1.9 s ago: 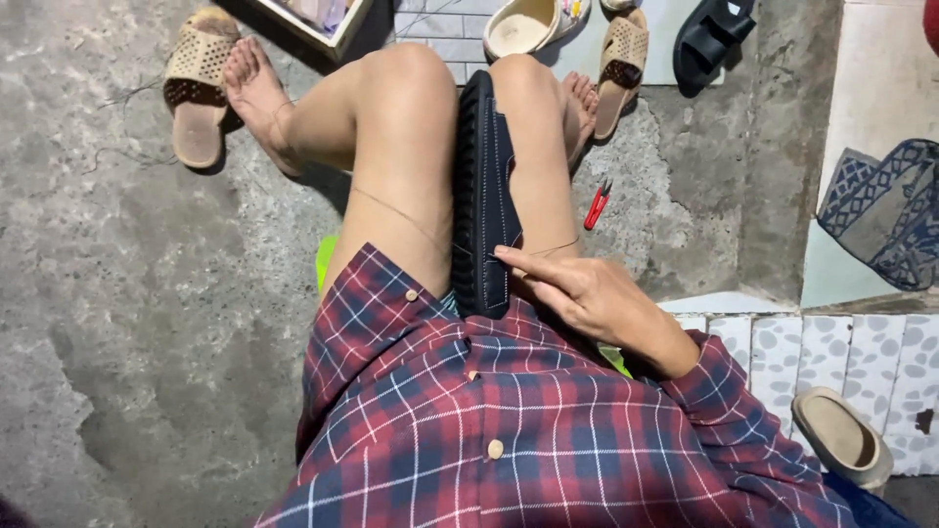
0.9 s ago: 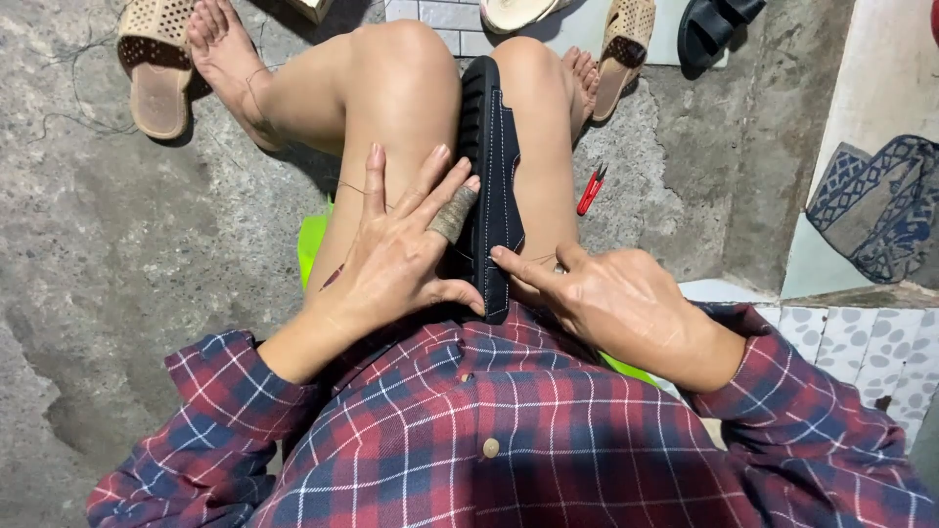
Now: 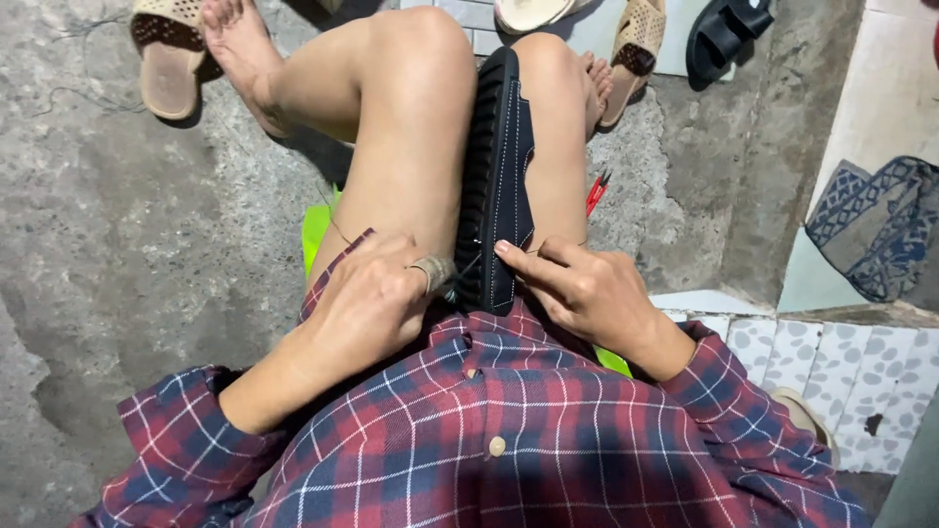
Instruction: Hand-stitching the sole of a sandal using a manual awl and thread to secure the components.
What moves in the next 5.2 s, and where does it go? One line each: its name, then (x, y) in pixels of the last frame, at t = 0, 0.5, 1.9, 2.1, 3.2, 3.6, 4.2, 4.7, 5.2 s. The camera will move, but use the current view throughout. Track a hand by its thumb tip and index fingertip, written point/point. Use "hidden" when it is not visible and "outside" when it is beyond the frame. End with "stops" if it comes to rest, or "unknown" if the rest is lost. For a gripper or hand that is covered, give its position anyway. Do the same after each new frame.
wooden-handled stitching awl: (534, 255) (541, 256) (537, 280) (533, 272) (794, 303) (554, 271) (543, 258) (535, 248) (533, 246)
long dark stitching thread: (458, 273) (467, 244) (528, 253) (523, 255) (548, 263) (511, 243) (553, 215) (547, 197) (547, 197)
left hand: (442, 296)/(434, 289) (462, 253)/(464, 246) (498, 282)/(490, 270) (496, 282)/(483, 280) (447, 266)/(459, 270) (454, 74)/(473, 135) outside/(410, 37) (489, 266)/(421, 235) (494, 278)/(426, 232)
right hand: (524, 275)/(496, 253) (529, 273)/(499, 253) (551, 294)/(536, 283) (548, 287)/(543, 286) (723, 338)/(770, 278) (522, 288)/(524, 287) (589, 200)/(573, 183) (557, 265)/(515, 229) (556, 260)/(515, 229)

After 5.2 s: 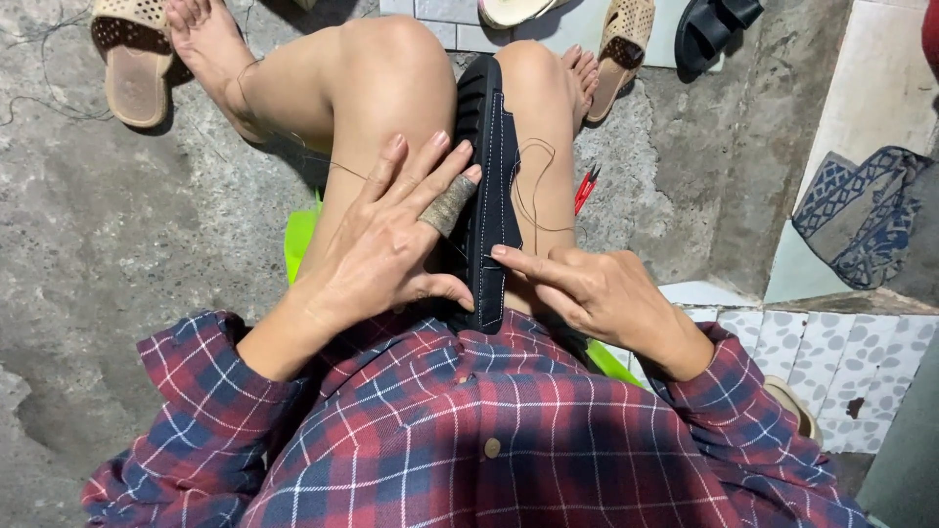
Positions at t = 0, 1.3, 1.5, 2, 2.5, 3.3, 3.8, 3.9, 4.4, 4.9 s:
wooden-handled stitching awl: (519, 268) (518, 259) (522, 265) (521, 266) (530, 301) (522, 283) (530, 292) (531, 294) (540, 304) (547, 244)
long dark stitching thread: (531, 213) (529, 214) (528, 220) (457, 267) (496, 268) (501, 266) (494, 263) (514, 264) (490, 278) (480, 229)
left hand: (479, 307)/(409, 260) (425, 286)/(407, 284) (454, 313)/(465, 306) (459, 282)/(427, 273) (409, 227)/(378, 241) (469, 315)/(449, 315) (442, 297)/(379, 287) (421, 301)/(364, 295) (422, 170)/(451, 210) outside/(503, 36)
right hand: (543, 281)/(500, 252) (510, 285)/(484, 264) (514, 287)/(484, 265) (519, 288)/(482, 264) (559, 317)/(525, 292) (537, 300)/(528, 294) (888, 347)/(898, 360) (862, 339)/(898, 400) (514, 300)/(509, 288) (505, 263)/(502, 265)

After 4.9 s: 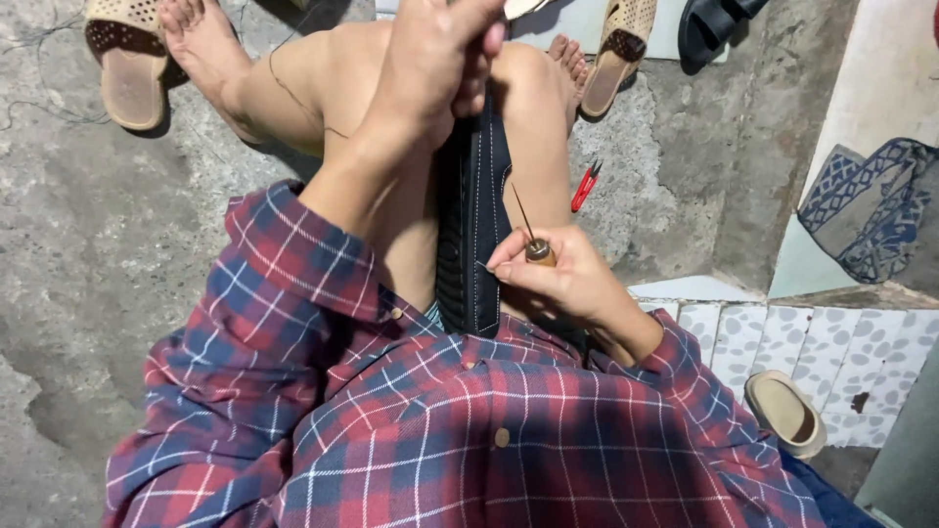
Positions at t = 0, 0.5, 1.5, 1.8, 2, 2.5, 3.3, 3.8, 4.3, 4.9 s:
wooden-handled stitching awl: (538, 251) (527, 270) (528, 266) (510, 260) (514, 264) (521, 265) (538, 292) (549, 271) (512, 284) (512, 287)
long dark stitching thread: (472, 235) (337, 184) (337, 184) (337, 184) (337, 184) (323, 248) (491, 259) (513, 255) (490, 262) (488, 263)
left hand: outside/(489, 43) (299, 85)/(248, 80) (478, 305)/(434, 224) (476, 305)/(440, 208) (453, 297)/(429, 243) (447, 287)/(455, 277) (405, 234)/(384, 253) (492, 285)/(461, 285) (464, 316)/(433, 316) (456, 320)/(421, 324)
right hand: (496, 269)/(494, 272) (549, 286)/(522, 252) (520, 290)/(486, 254) (509, 280)/(478, 250) (513, 284)/(483, 257) (514, 284)/(478, 262) (571, 311)/(526, 278) (560, 291)/(544, 276) (524, 297)/(518, 297) (519, 298)/(514, 305)

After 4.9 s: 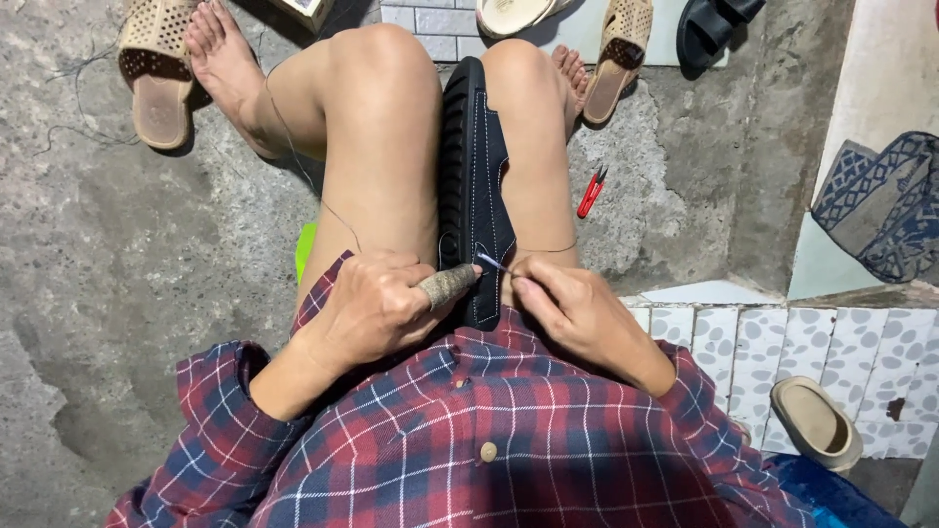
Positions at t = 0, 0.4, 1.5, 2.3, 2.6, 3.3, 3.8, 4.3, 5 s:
black sandal with white stitching: (474, 192) (474, 196) (467, 180) (465, 242) (474, 242) (473, 229) (481, 214) stops
wooden-handled stitching awl: (509, 271) (847, 276) (518, 219) (534, 302) (537, 312) (526, 290) (518, 274) (520, 274) (560, 281)
long dark stitching thread: (487, 252) (496, 252) (453, 181) (467, 270) (472, 276) (510, 278) (343, 208) stops
left hand: (453, 301)/(420, 307) (410, 292)/(379, 286) outside (507, 107)/(482, 110) (513, 117)/(491, 119) (241, 151)/(201, 141) (476, 312)/(409, 277) (478, 312)/(410, 277) (487, 311)/(479, 178)
right hand: (516, 281)/(512, 290) (891, 266)/(859, 238) (484, 241)/(490, 239) (497, 313)/(492, 259) (499, 329)/(492, 266) (739, 217)/(765, 182) (535, 292)/(500, 260) (534, 288)/(499, 259) (542, 297)/(499, 258)

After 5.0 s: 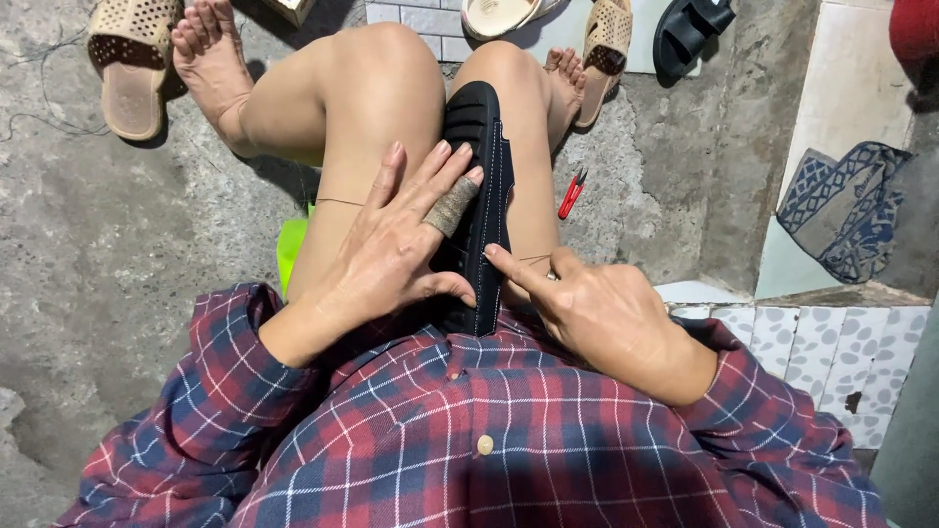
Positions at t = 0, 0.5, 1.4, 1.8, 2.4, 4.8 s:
wooden-handled stitching awl: (552, 274) hidden hidden (500, 256) (513, 261) (580, 291)
long dark stitching thread: (339, 202) (339, 202) (339, 202) (339, 202) (312, 240) (498, 263)
left hand: (481, 303)/(475, 170) (478, 294)/(463, 162) (471, 300)/(464, 163) (459, 290)/(448, 182) (436, 269)/(441, 262) (378, 287)/(326, 274)
right hand: (534, 291)/(492, 252) (511, 274)/(480, 245) (518, 271)/(477, 250) (496, 275)/(467, 250) (510, 277)/(472, 255) (542, 287)/(560, 237)

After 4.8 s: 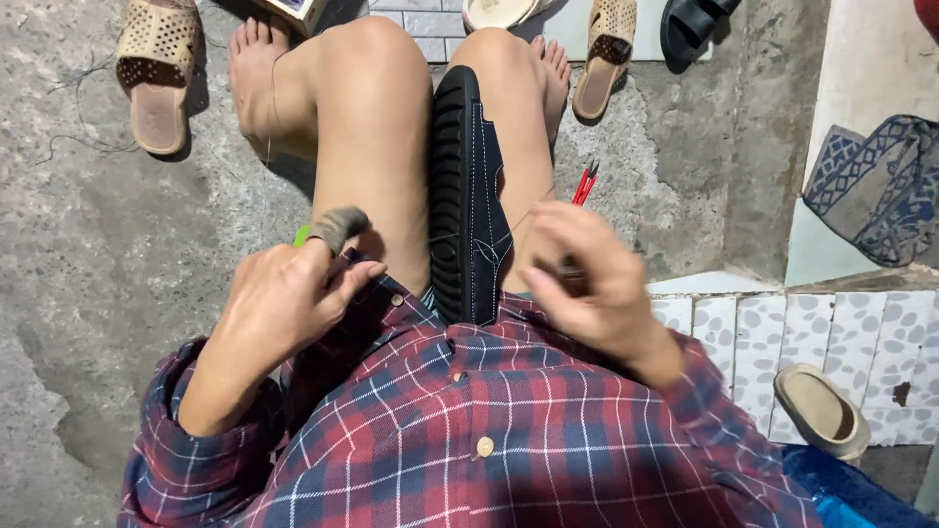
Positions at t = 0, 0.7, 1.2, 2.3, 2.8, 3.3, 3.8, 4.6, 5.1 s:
wooden-handled stitching awl: (569, 271) (532, 253) (531, 237) (543, 243) (509, 235) (515, 232) (515, 238) (523, 252) (534, 272)
long dark stitching thread: (491, 251) (478, 245) (486, 235) (339, 152) (339, 152) (320, 219) (455, 232) (514, 231) (497, 236)
left hand: (376, 278)/(327, 268) (492, 19)/(487, 70) outside/(426, 12) (472, 268)/(401, 231) (462, 263)/(413, 209) (442, 266)/(451, 260) (452, 236)/(437, 233) (476, 256)/(457, 262) (453, 270)/(456, 261)
right hand: (532, 270)/(545, 217) (492, 263)/(499, 266) (503, 241)/(499, 232) (520, 263)/(483, 223) (499, 249)/(473, 223) (507, 246)/(475, 229) (532, 255)/(490, 227) (536, 264)/(528, 259) (551, 278)/(534, 280)

